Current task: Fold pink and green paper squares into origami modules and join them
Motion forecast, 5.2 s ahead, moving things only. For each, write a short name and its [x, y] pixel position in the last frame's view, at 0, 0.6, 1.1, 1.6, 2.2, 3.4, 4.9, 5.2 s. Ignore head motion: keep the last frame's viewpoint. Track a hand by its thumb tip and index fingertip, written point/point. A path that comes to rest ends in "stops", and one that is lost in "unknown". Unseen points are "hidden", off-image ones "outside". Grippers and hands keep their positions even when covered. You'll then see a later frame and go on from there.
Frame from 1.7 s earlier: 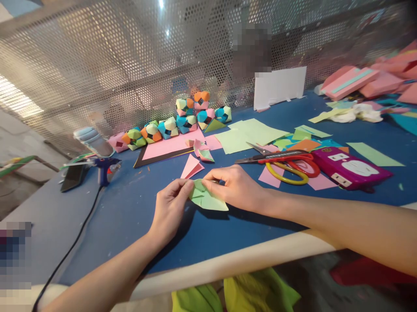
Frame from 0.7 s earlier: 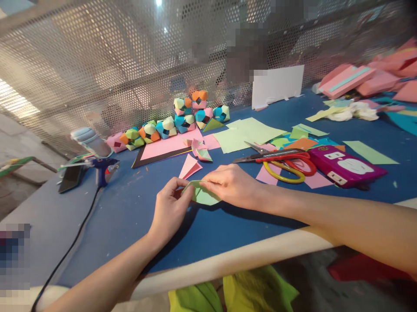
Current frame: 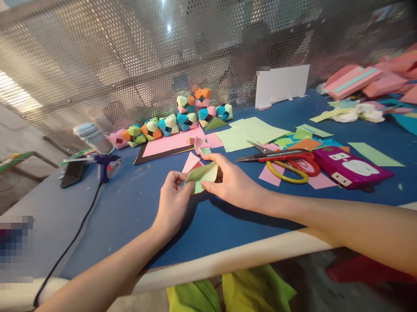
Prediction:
green folded paper module: [201, 176] [200, 192] [198, 192] [201, 191] [205, 193] [205, 192] [200, 190] [204, 192]
left hand: [196, 180]/[187, 181] [207, 185]/[205, 185] [204, 184]/[202, 187] [198, 182]/[203, 182] [204, 185]/[205, 185] [203, 187]/[202, 188] [198, 188]/[201, 189] [201, 190]/[202, 193]
right hand: [202, 182]/[200, 158] [207, 180]/[202, 185] [204, 184]/[196, 187] [206, 181]/[197, 181] [205, 179]/[206, 184] [204, 183]/[209, 189] [202, 187]/[209, 192] [207, 185]/[211, 193]

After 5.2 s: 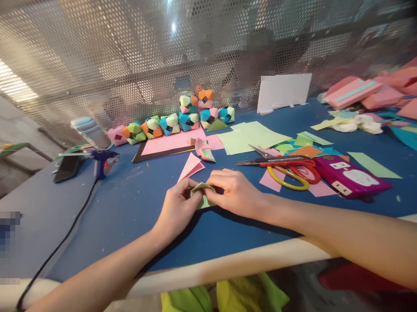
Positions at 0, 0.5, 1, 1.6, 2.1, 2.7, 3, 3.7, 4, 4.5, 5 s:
green folded paper module: [204, 194] [201, 193] [204, 188] [203, 188] [208, 180] [226, 159] stops
pink origami paper square: [192, 166] [192, 166] [192, 166] [192, 166] [192, 166] [192, 166] [194, 164] [187, 170] [195, 176] [196, 173] [198, 166]
left hand: [202, 193]/[202, 195] [199, 190]/[199, 192] [205, 189]/[207, 186] [204, 185]/[206, 182] [201, 184]/[199, 177] [184, 180]/[185, 176] [192, 181]/[193, 170] [186, 179]/[183, 188] [193, 187]/[191, 195] [195, 190]/[195, 196] [183, 179]/[186, 183]
right hand: [207, 187]/[212, 195] [206, 187]/[211, 194] [208, 183]/[219, 191] [205, 182]/[221, 191] [211, 175]/[221, 183] [223, 159]/[221, 157] [208, 192]/[201, 190] [208, 195]/[208, 200] [209, 191]/[205, 192] [210, 193]/[209, 197] [211, 184]/[205, 188]

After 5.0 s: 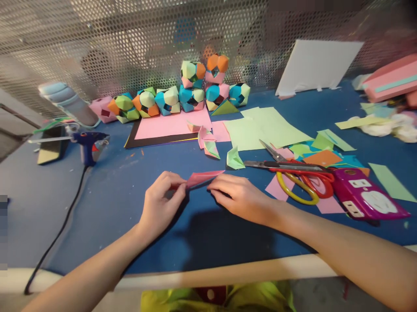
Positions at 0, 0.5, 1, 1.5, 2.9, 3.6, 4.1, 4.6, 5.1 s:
pink origami paper square: [202, 179] [186, 200] [173, 184] [163, 194] [185, 205] [186, 211] [189, 208] [192, 205] [192, 211]
left hand: [183, 184]/[186, 188] [195, 194]/[191, 196] [180, 185]/[183, 179] [172, 182]/[174, 176] [173, 183]/[179, 188] [189, 195]/[195, 195] [188, 199]/[191, 202] [178, 193]/[174, 198] [188, 193]/[195, 189]
right hand: [214, 190]/[207, 193] [204, 188]/[203, 179] [204, 180]/[209, 179] [199, 178]/[206, 178] [212, 187]/[197, 188] [208, 192]/[199, 195] [213, 191]/[205, 196] [233, 189]/[226, 193] [222, 178]/[215, 176]

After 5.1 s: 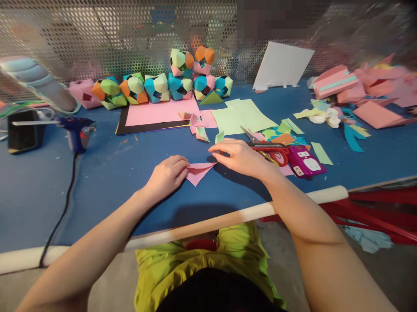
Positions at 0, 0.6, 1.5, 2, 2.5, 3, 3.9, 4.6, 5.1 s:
pink origami paper square: [197, 172] [189, 158] [183, 160] [189, 164] [189, 160] stops
left hand: [187, 169]/[191, 166] [181, 159]/[181, 154] [177, 158]/[177, 155] [184, 160]/[187, 155] [183, 159]/[182, 155] [182, 156]/[183, 153] [183, 153]/[187, 153] [184, 155]/[187, 157] [188, 163]/[186, 155]
right hand: [214, 153]/[208, 154] [205, 159]/[197, 139] [223, 128]/[222, 127] [200, 153]/[198, 139] [200, 151]/[200, 142] [199, 148]/[205, 144] [198, 148]/[202, 152] [197, 153]/[201, 151] [199, 151]/[203, 150]

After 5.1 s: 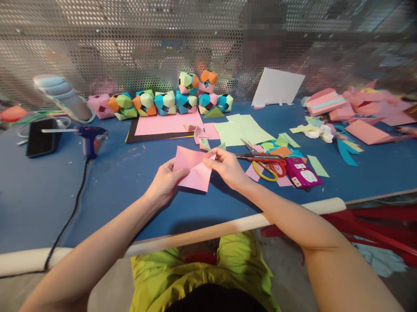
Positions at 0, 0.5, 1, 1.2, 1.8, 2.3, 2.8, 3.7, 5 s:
pink origami paper square: [194, 168] [193, 169] [191, 167] [193, 169] [196, 172] [198, 176] [199, 181] [196, 182] [196, 184]
left hand: [193, 170]/[191, 162] [192, 171]/[191, 162] [191, 167]/[189, 161] [192, 168]/[190, 161] [192, 165]/[194, 167] [198, 170]/[198, 174] [204, 174]/[202, 179] [195, 167]/[197, 169] [195, 175]/[195, 177]
right hand: [203, 160]/[207, 159] [202, 161]/[204, 158] [203, 160]/[207, 158] [205, 159]/[208, 159] [205, 159]/[208, 160] [200, 160]/[204, 161] [199, 166]/[200, 170] [199, 169]/[201, 175] [201, 174]/[196, 174]

